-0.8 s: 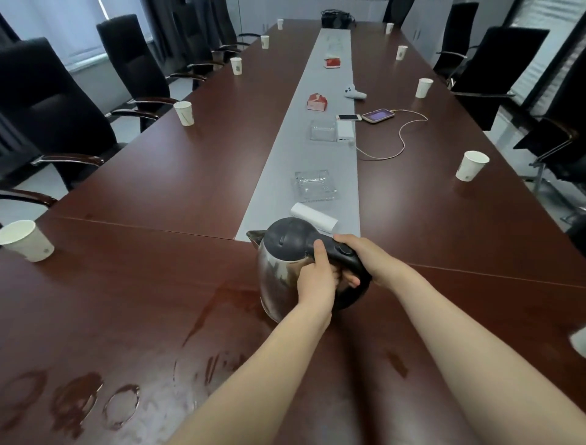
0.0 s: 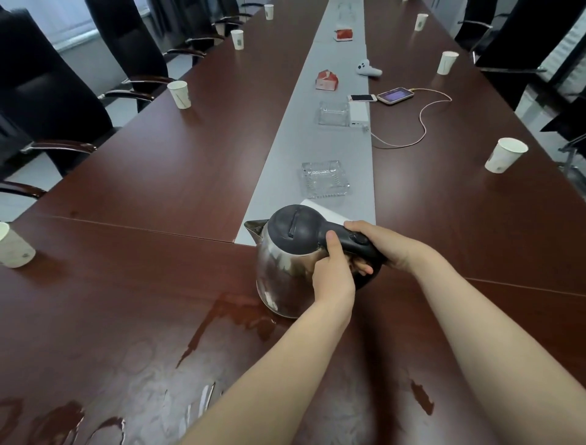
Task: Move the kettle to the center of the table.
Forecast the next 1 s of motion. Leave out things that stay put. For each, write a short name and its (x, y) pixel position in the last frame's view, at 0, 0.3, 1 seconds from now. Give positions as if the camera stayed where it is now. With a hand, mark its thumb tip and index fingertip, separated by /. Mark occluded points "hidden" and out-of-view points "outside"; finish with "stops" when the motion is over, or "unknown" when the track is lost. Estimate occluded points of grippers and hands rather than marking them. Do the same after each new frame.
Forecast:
steel kettle with black lid and handle: (295, 259) (295, 260) (292, 277)
left hand: (328, 232)/(367, 264) (331, 231)/(362, 258) (311, 257)/(329, 276)
right hand: (341, 223)/(357, 264) (339, 226)/(344, 258) (353, 249)/(352, 239)

